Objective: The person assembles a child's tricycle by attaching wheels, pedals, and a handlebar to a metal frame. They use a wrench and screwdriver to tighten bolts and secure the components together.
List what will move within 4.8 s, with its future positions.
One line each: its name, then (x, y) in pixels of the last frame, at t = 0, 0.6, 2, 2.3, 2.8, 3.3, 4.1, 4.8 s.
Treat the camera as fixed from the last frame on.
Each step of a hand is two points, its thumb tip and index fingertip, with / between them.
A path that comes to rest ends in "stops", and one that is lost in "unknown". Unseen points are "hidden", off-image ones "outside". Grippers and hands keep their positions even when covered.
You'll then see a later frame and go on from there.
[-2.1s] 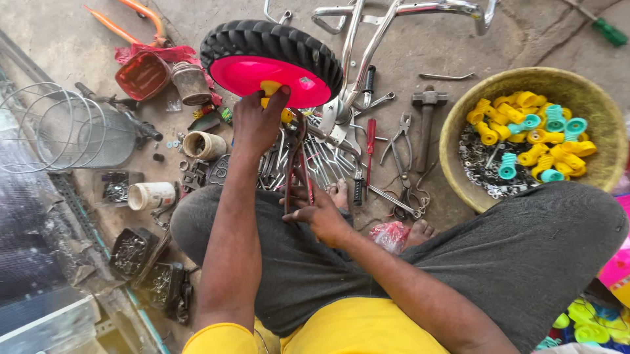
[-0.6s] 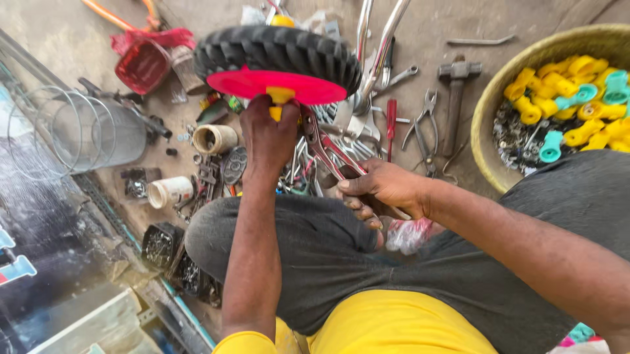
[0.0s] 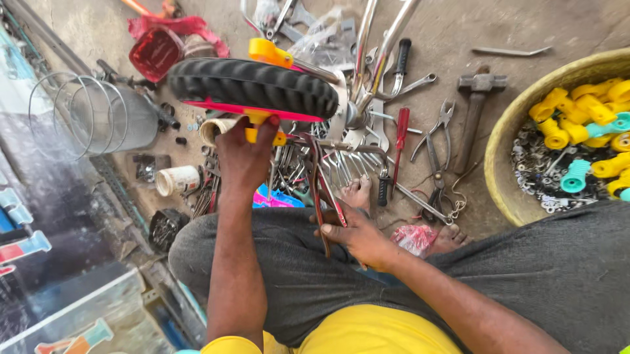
tricycle frame with pink and black wheel: (268, 93) (253, 101) (238, 101) (237, 101) (241, 96) stops
red locking pliers: (323, 187) (319, 189) (360, 168) (359, 169) (360, 167) (361, 168) (357, 170) (372, 161)
left hand: (275, 118)/(266, 123) (262, 124)/(263, 130) (240, 147)/(245, 134) (236, 150)/(244, 135) (239, 141)/(250, 126) (245, 152)/(250, 128) (276, 138)/(254, 129) (275, 136)/(253, 131)
right hand: (324, 229)/(316, 207) (323, 232)/(319, 215) (352, 202)/(349, 188) (350, 200)/(346, 192) (352, 200)/(347, 190) (350, 200)/(347, 191) (350, 204)/(350, 192) (363, 196)/(363, 186)

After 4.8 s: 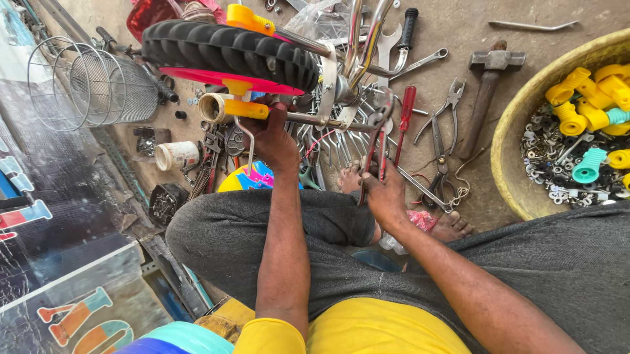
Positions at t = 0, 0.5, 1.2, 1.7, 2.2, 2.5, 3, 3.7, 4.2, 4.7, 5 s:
tricycle frame with pink and black wheel: (246, 61) (298, 65) (441, 34) (514, 40) outside (557, 13) (504, 6) outside outside outside outside
left hand: (279, 108)/(257, 101) (333, 122)/(322, 103) (456, 104)/(452, 88) (500, 115)/(516, 91) (577, 162)/(579, 169) (530, 97)/(538, 105) (505, 79)/(530, 75) (504, 83)/(538, 77) (562, 71)/(600, 53) (560, 71)/(597, 50) (560, 66)/(602, 60)
right hand: (366, 175)/(366, 165) (388, 172)/(390, 166) outside unknown

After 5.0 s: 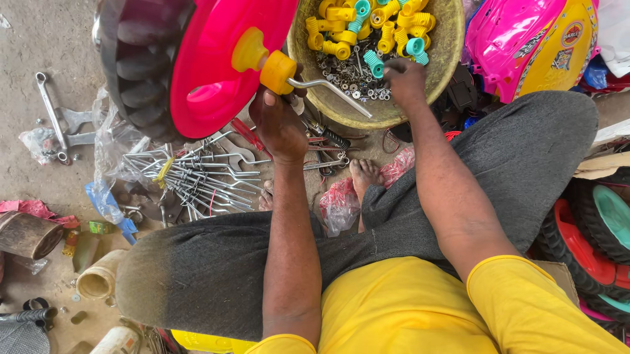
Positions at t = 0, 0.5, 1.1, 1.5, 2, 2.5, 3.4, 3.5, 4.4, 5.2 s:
tricycle frame with pink and black wheel: (207, 59) (209, 63) (215, 41) (207, 43) (203, 49) (203, 40) (203, 31) (214, 39) (208, 65) (189, 50)
left hand: (266, 94)/(285, 67) (265, 94)/(283, 68) (260, 94)/(274, 65) (260, 95)/(271, 68) (265, 98)/(266, 66) (266, 100)/(270, 68) (268, 102)/(268, 71) (269, 100)/(269, 70) (272, 107)/(290, 91) (254, 87)/(277, 77)
right hand: (384, 71)/(383, 66) (377, 85)/(378, 81) (359, 86)/(356, 68) (377, 84)/(375, 78) (369, 85)/(361, 78) (360, 86)/(358, 74) (365, 87)/(362, 64) (365, 95)/(358, 76) (354, 90)/(367, 72) unknown

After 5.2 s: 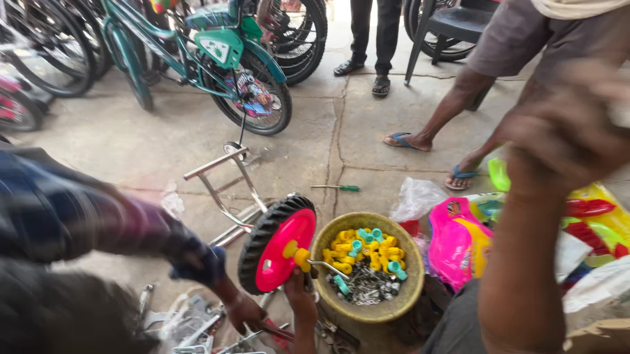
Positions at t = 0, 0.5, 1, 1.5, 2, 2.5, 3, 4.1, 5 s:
tricycle frame with pink and black wheel: (277, 243) (277, 241) (274, 229) (281, 229) (286, 211) stops
left hand: (294, 268)/(307, 264) (295, 269)/(307, 265) (294, 265)/(294, 260) (295, 282)/(289, 276) (305, 270)/(297, 270) (340, 278)/(339, 279) stops
right hand: (435, 170)/(454, 142) (394, 255)/(395, 255) (376, 265)/(379, 265) (342, 297)/(347, 281) (365, 258)/(360, 252) (376, 261)/(371, 250) (395, 246)/(394, 239) (366, 264)/(364, 260) (363, 269)/(361, 263)

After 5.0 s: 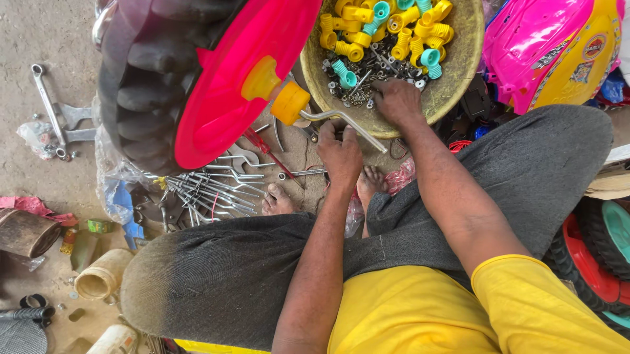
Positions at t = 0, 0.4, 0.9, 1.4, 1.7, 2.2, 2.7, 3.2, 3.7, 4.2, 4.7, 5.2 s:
tricycle frame with pink and black wheel: (215, 79) (215, 79) (215, 79) (215, 79) (215, 79) (208, 24) (182, 11) (161, 38) (169, 45) (171, 35) (195, 55) (215, 81)
left hand: (348, 127)/(346, 124) (343, 127)/(341, 124) (347, 127)/(344, 124) (335, 131)/(333, 127) (263, 133)/(262, 113) (257, 101)/(264, 79) (244, 110)/(245, 76) (244, 110)/(248, 83) (252, 106)/(256, 84) (253, 106)/(259, 85) (254, 110)/(258, 85) (166, 94)/(82, 32)
right hand: (376, 95)/(373, 85) (381, 97)/(378, 86) (375, 98)/(375, 89) (375, 77)/(375, 72) (358, 60)/(358, 49) (290, 82)/(280, 71) (278, 89)/(271, 75) (276, 84)/(263, 78) (286, 79)/(276, 75) (286, 91)/(279, 79) (277, 73)/(268, 79) (270, 108)/(276, 90)

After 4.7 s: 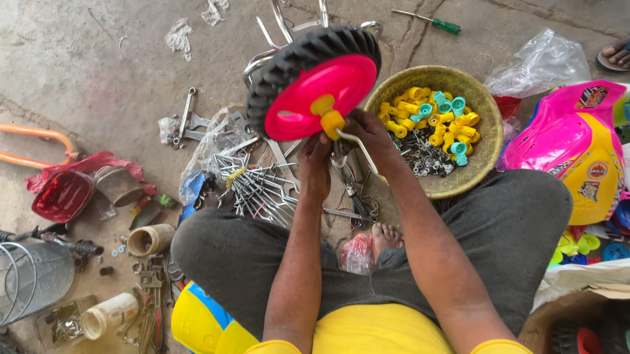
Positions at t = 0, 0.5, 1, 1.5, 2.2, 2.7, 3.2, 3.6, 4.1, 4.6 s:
tricycle frame with pink and black wheel: (315, 85) (323, 90) (229, 113) (224, 123) (226, 98) (240, 93) (233, 95) stops
red-handled screwdriver: (310, 170) (310, 170) (310, 170) (315, 170) (376, 154) (335, 161) (333, 157) (334, 152) (329, 151) (333, 158)
left hand: (322, 137)/(330, 126) (292, 98)/(271, 62) (262, 105)/(188, 99) (276, 139)/(222, 131) (295, 87)/(263, 85) (300, 84)/(289, 86) (293, 90)/(282, 88) (290, 89)/(285, 87) (292, 90)/(282, 88) (290, 88)/(275, 85)
right hand: (345, 121)/(338, 124) (331, 145)/(339, 135) (284, 121)/(287, 112) (318, 171)/(316, 165) (376, 185)/(382, 161) (344, 197)/(349, 160) (348, 196)/(350, 161) (350, 190)/(344, 162) (344, 181)/(349, 153) (349, 182)/(355, 164)

